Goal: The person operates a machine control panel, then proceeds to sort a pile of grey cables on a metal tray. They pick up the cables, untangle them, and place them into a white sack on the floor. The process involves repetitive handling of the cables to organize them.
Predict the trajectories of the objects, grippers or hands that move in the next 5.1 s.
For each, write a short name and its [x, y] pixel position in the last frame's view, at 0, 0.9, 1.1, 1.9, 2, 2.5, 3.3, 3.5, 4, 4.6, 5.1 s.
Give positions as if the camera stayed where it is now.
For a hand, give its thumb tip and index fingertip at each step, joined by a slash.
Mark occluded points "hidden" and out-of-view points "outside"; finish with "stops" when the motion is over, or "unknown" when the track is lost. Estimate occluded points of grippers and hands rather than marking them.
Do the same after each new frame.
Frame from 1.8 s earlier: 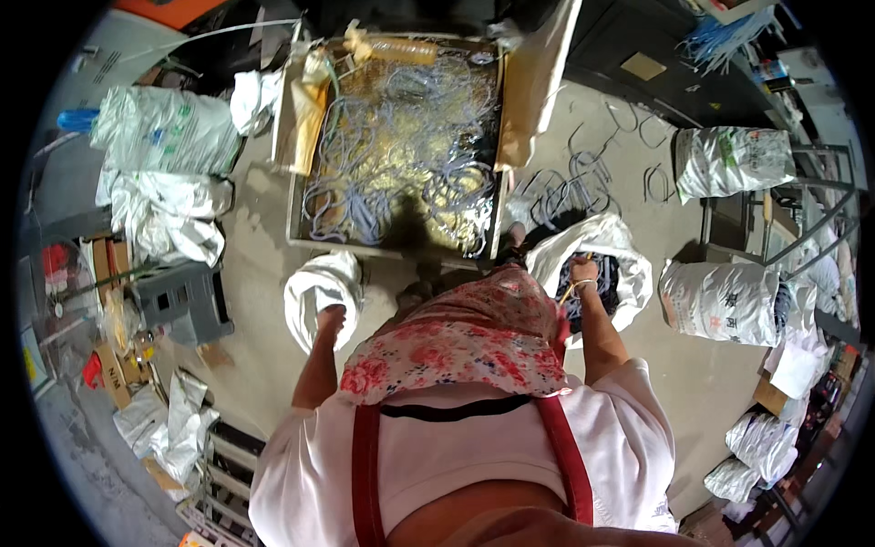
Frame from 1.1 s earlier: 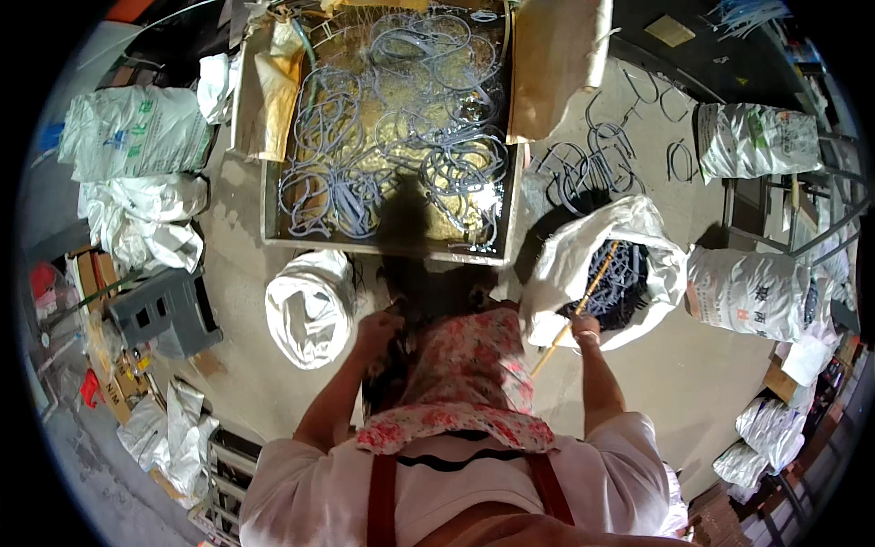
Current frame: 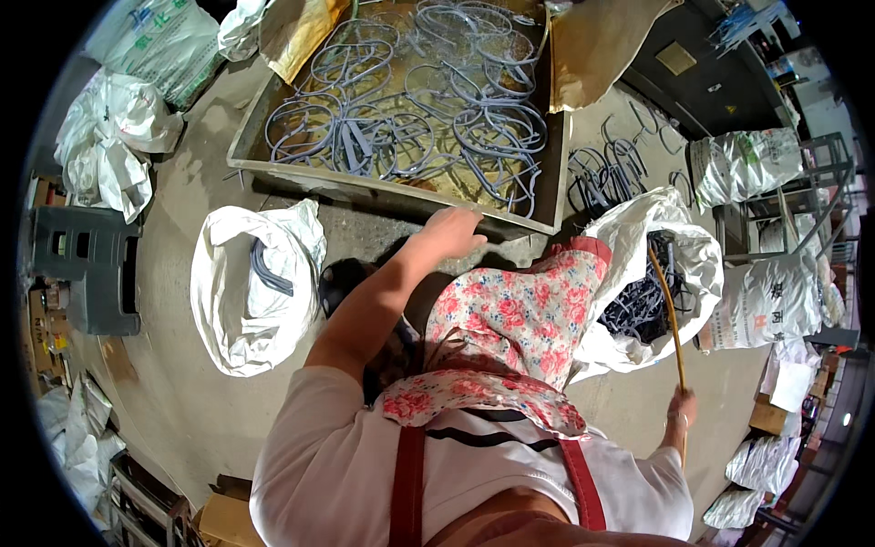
bamboo stick: [678, 349] [655, 105] [613, 70] [594, 109] [594, 112] [583, 34] [580, 134] [580, 176] [589, 175] [612, 146] [574, 126]
left hand: [482, 242]/[476, 218] [468, 254]/[467, 232] [451, 247]/[453, 225] [471, 251]/[465, 230] [468, 248]/[461, 228] [463, 253]/[460, 234] [461, 241]/[455, 217] stops
right hand: [678, 385]/[682, 395] [596, 57]/[591, 52] [535, 30]/[538, 32] [529, 97]/[527, 95] [533, 105]/[525, 101] [510, 24]/[499, 19] [497, 119]/[488, 109] [554, 165]/[533, 139] [582, 183]/[574, 157] [558, 96]/[554, 89] [492, 89]/[488, 85]

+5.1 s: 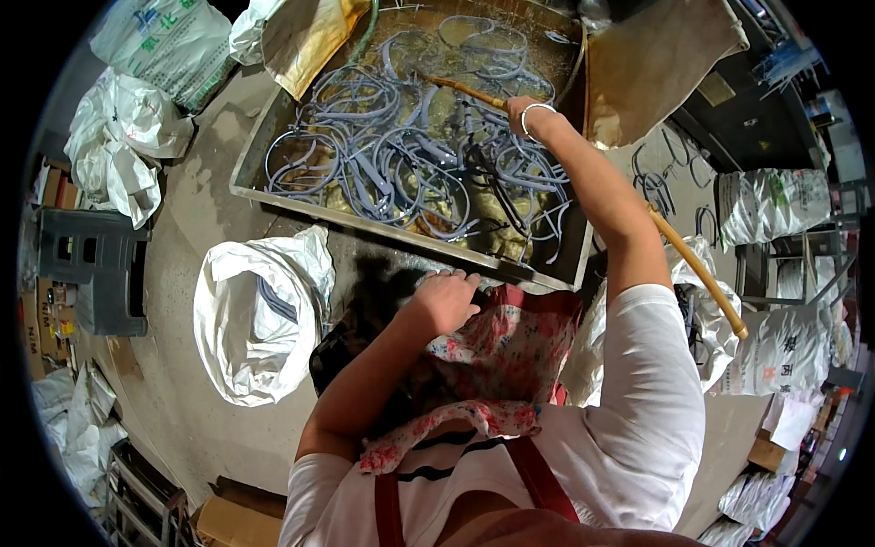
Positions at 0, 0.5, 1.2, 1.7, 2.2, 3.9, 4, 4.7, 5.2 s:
bamboo stick: [608, 178] [637, 216] [650, 260] [660, 354] [660, 443] [663, 293] stops
bundle of grey plastic strips: hidden hidden hidden hidden hidden [415, 174] [412, 175] [406, 153] [385, 148]
left hand: [474, 310]/[472, 278] [477, 312]/[477, 282] [467, 295]/[464, 262] [456, 287]/[454, 255] [446, 236]/[441, 230] [382, 150]/[403, 154] [378, 149]/[399, 151] [423, 167]/[417, 167] [408, 152]/[406, 147]
right hand: [519, 123]/[515, 117] [584, 182]/[572, 167] [569, 190]/[561, 181] [620, 291]/[613, 272] [631, 479]/[643, 470] [496, 188]/[499, 181] [509, 180]/[510, 179] [488, 142]/[486, 143] [516, 159]/[529, 172]

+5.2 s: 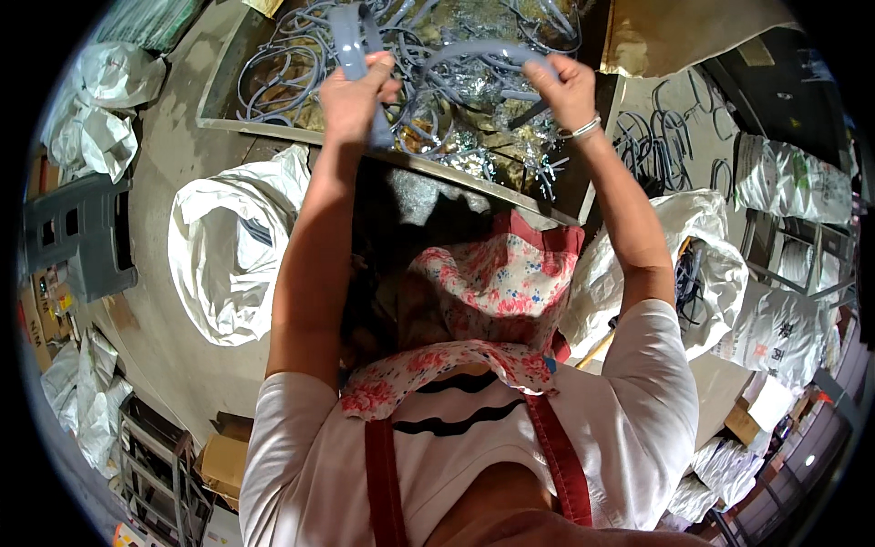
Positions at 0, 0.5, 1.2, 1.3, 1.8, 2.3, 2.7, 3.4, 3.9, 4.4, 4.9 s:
bundle of grey plastic strips: [358, 57] [329, 69] [348, 36] [351, 38] [362, 48] [408, 56] [341, 60] [408, 65] [350, 68] [370, 65] [385, 50]
curved grey plastic strip: hidden hidden [572, 85] [622, 88] hidden hidden hidden hidden hidden hidden hidden
left hand: [387, 61]/[385, 55] [343, 48]/[349, 48] [397, 52]/[393, 41] [402, 54]/[400, 43] [397, 53]/[390, 45] [430, 71]/[425, 80] [368, 49]/[361, 47] [425, 56]/[427, 58] [362, 56]/[362, 52] [414, 68]/[398, 69] [401, 56]/[398, 57]
right hand: [521, 71]/[537, 87] [495, 56]/[498, 58] [603, 98]/[615, 100] [646, 113]/[653, 117] [527, 90]/[535, 92] [432, 90]/[432, 85] [507, 167]/[505, 161] [565, 91]/[558, 74] [561, 149]/[557, 140] [495, 103]/[506, 104] [415, 110]/[427, 61]

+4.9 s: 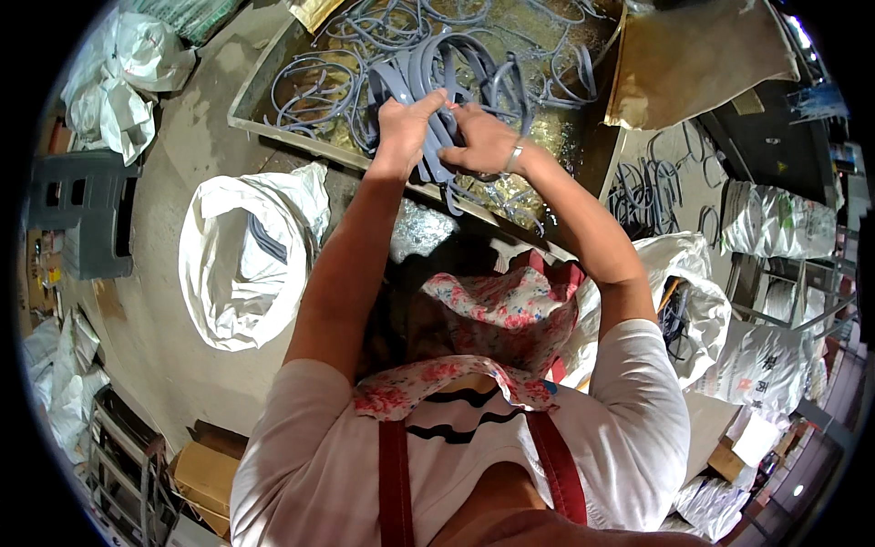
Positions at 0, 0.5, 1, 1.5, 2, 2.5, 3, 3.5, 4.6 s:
bundle of grey plastic strips: [427, 85] [439, 83] [396, 96] [461, 106] [435, 99] [432, 90] [426, 92] [394, 89] [417, 100]
left hand: [441, 93]/[437, 94] [419, 79]/[427, 81] [411, 74]/[411, 79] [479, 116]/[479, 104] [413, 73]/[421, 80] [386, 66]/[407, 67] [382, 65]/[400, 65] [333, 74]/[359, 62] [336, 78]/[360, 69]
right hand: [447, 144]/[460, 101] [515, 131]/[512, 134] [632, 161]/[635, 151] [520, 72]/[515, 59] [471, 158]/[460, 125] [450, 139]/[461, 118] [500, 146]/[488, 136] [459, 154]/[471, 141] [658, 216]/[663, 188]

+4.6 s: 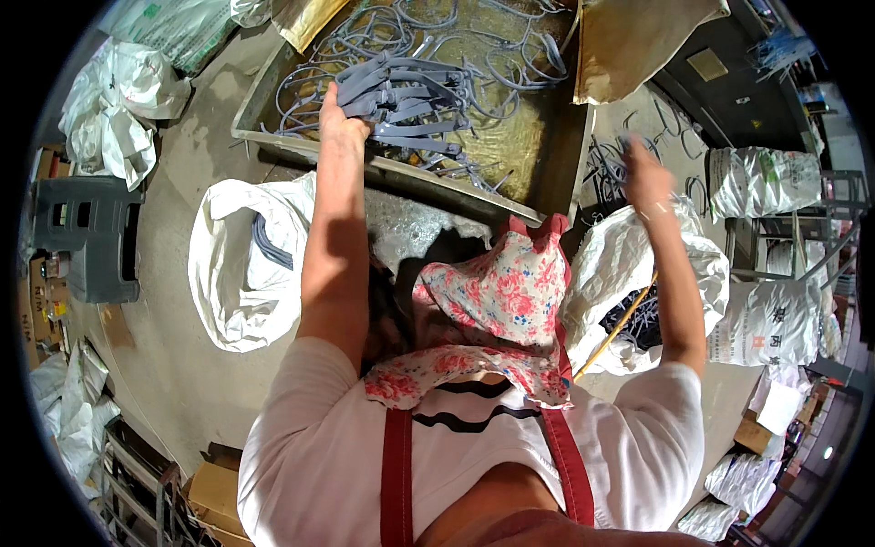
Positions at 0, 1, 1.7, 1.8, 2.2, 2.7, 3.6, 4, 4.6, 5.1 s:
bundle of grey plastic strips: [399, 98] [415, 118] [411, 120] [419, 124] [435, 137] [463, 147] [451, 140] [446, 126] [487, 116] [580, 147]
curved grey plastic strip: hidden hidden hidden hidden hidden [501, 121] [642, 103] hidden hidden hidden
left hand: [328, 85]/[348, 77] [363, 81]/[386, 83] [437, 107]/[442, 105] [449, 118]/[451, 111] [475, 146]/[472, 130] [486, 168]/[489, 146] [459, 139]/[456, 129] [459, 116]/[463, 113] [457, 136]/[469, 125] [435, 103]/[455, 102]
right hand: [630, 168]/[629, 141] [440, 68]/[441, 82] [443, 107]/[448, 97] [433, 93]/[449, 84] [447, 79]/[467, 81] [495, 89]/[498, 85] [680, 129]/[690, 132] [500, 96]/[491, 119] [468, 102]/[467, 97] [571, 112]/[571, 113]

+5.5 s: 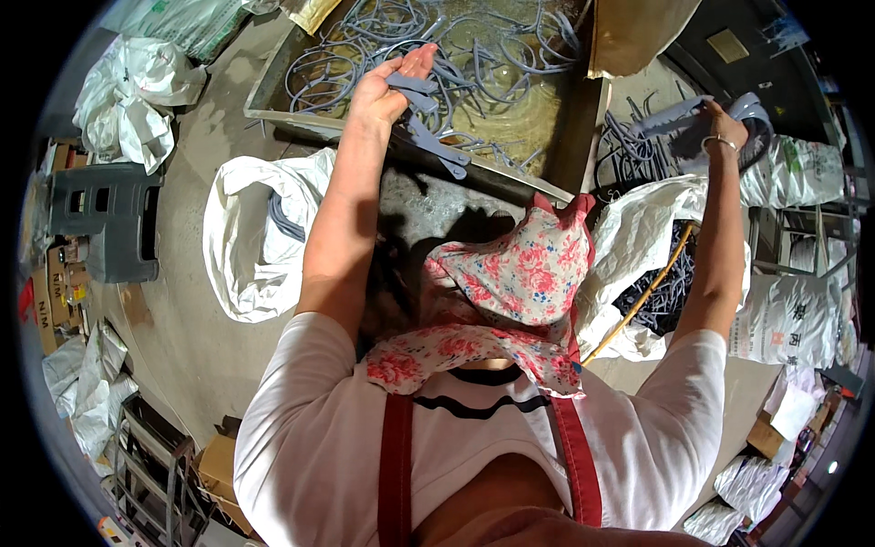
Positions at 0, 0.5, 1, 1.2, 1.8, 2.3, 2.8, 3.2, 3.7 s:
bundle of grey plastic strips: [718, 120] [624, 55] [509, 64] [523, 81] [634, 133] [694, 107] [437, 160] [436, 153] [416, 130]
small bunch of grey plastic strips: [421, 116] [418, 121] [453, 118] [457, 131] [455, 120] [450, 125] hidden hidden hidden
left hand: [398, 58]/[417, 49] [388, 58]/[403, 54] [454, 107]/[467, 158] [495, 158]/[471, 185] [472, 131]/[462, 147] [450, 71]/[481, 95] [416, 84]/[451, 89] [430, 112]/[451, 112] [401, 107]/[426, 103]
right hand: [706, 105]/[721, 122] [592, 100]/[594, 92] [482, 68]/[482, 66] [485, 90]/[498, 103] [618, 134]/[620, 147] [659, 143]/[663, 136] [501, 185]/[500, 177] [486, 172]/[486, 166] [487, 179]/[472, 121]

